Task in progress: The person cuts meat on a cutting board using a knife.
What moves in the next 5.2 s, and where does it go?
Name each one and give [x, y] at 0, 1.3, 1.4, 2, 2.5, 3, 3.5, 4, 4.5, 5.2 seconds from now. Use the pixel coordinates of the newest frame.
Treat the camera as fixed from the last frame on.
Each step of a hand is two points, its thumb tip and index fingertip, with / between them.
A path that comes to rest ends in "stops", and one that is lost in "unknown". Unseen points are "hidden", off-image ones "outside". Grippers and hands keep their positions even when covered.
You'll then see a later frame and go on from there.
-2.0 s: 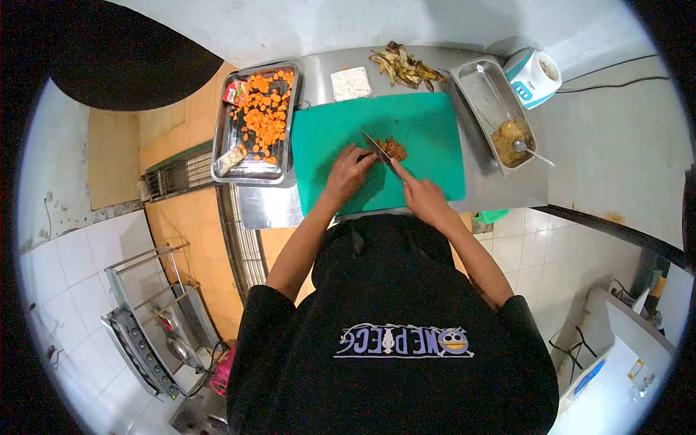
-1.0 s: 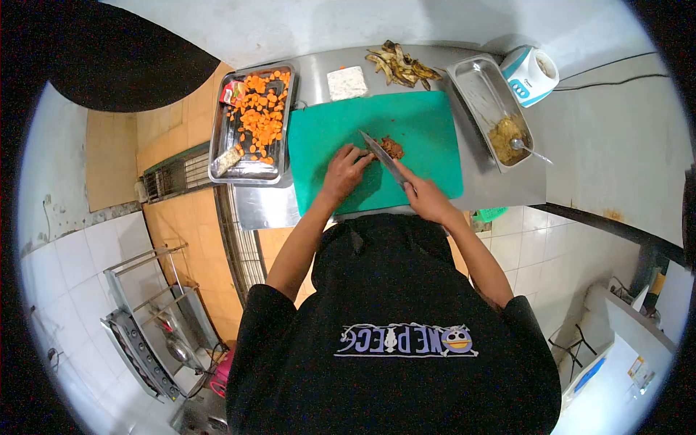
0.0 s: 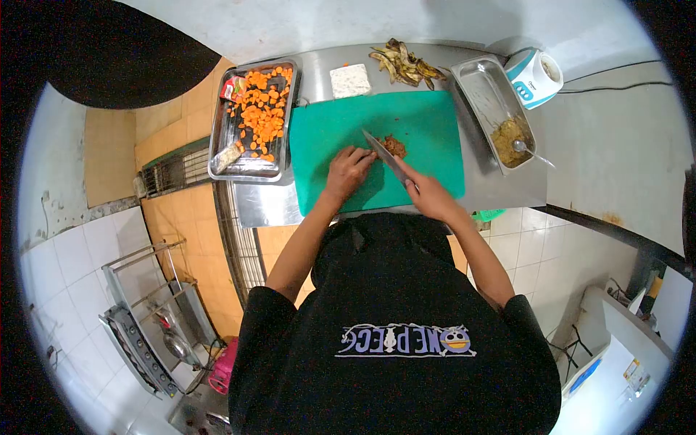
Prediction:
kitchen knife: [388, 159] [384, 159] [383, 158] [384, 156] [385, 158] [385, 154] [385, 156] [382, 147] [384, 158] [385, 144]
right hand: [408, 181]/[396, 156] [406, 193]/[394, 165] [405, 194]/[393, 165] [400, 180]/[390, 151] [407, 189]/[394, 163] [399, 179]/[389, 151] [401, 190]/[393, 160] [395, 166]/[388, 138] [406, 193]/[393, 164] [398, 169]/[389, 138]

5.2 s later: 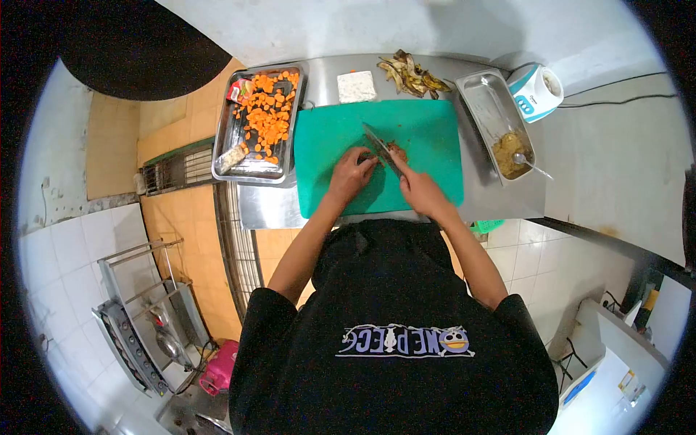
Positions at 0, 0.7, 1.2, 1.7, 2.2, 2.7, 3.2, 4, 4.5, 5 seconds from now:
kitchen knife: [388, 152] [395, 171] [392, 170] [385, 159] [390, 170] [385, 157] [393, 166] [390, 170] [390, 174] [392, 166]
right hand: [400, 177]/[393, 146] [408, 204]/[410, 205] [410, 205]/[421, 203] [402, 188]/[410, 187] [406, 204]/[414, 200] [399, 182]/[405, 181] [406, 198]/[414, 194] [407, 207]/[416, 203] [408, 209]/[418, 205] [407, 199]/[414, 193]

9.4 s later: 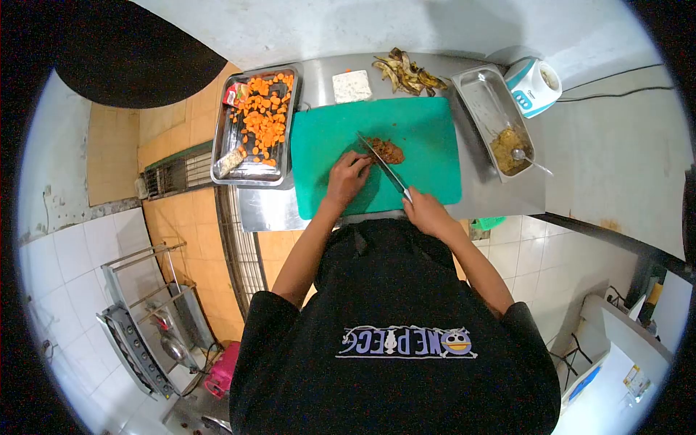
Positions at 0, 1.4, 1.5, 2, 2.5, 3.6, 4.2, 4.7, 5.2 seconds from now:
right hand: [403, 202]/[410, 196] [404, 202]/[412, 197] [401, 196]/[408, 191] [406, 198]/[411, 195] [406, 200]/[413, 194] [406, 189]/[412, 187] [400, 193]/[407, 187] stops

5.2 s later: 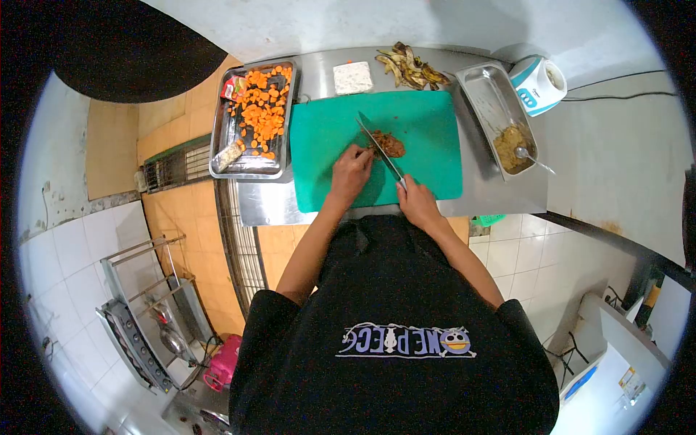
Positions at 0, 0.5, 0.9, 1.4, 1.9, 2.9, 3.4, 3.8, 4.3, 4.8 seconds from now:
right hand: [398, 185]/[404, 183] [396, 182]/[404, 180] [398, 189]/[407, 187] [398, 189]/[406, 185] [401, 187]/[408, 183] [401, 187]/[407, 185] [394, 186]/[403, 185] [399, 186]/[402, 168] [397, 193]/[390, 165] [397, 190]/[395, 164]

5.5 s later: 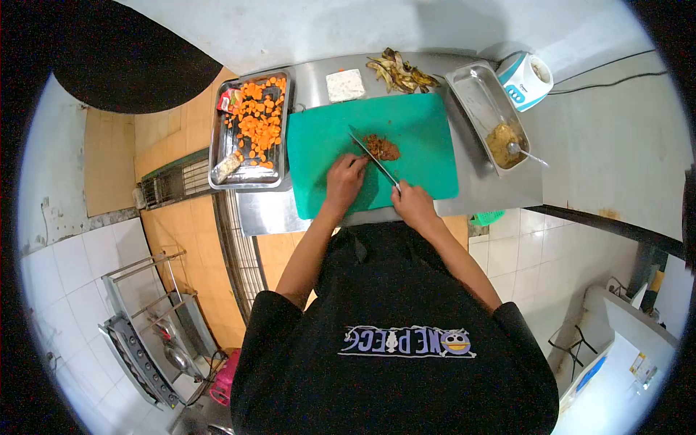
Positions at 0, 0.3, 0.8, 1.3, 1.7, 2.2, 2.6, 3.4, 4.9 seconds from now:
kitchen knife: [377, 163] [376, 165] [373, 153] [373, 158] [380, 155] [380, 165] [372, 153] [366, 154] [384, 163]
right hand: [391, 190]/[401, 191] [388, 188]/[399, 186] [384, 178]/[392, 179] [384, 185]/[393, 185] [391, 177]/[396, 182] [391, 190]/[398, 191] [386, 177]/[394, 177] [380, 180]/[389, 178] [396, 188]/[403, 186]

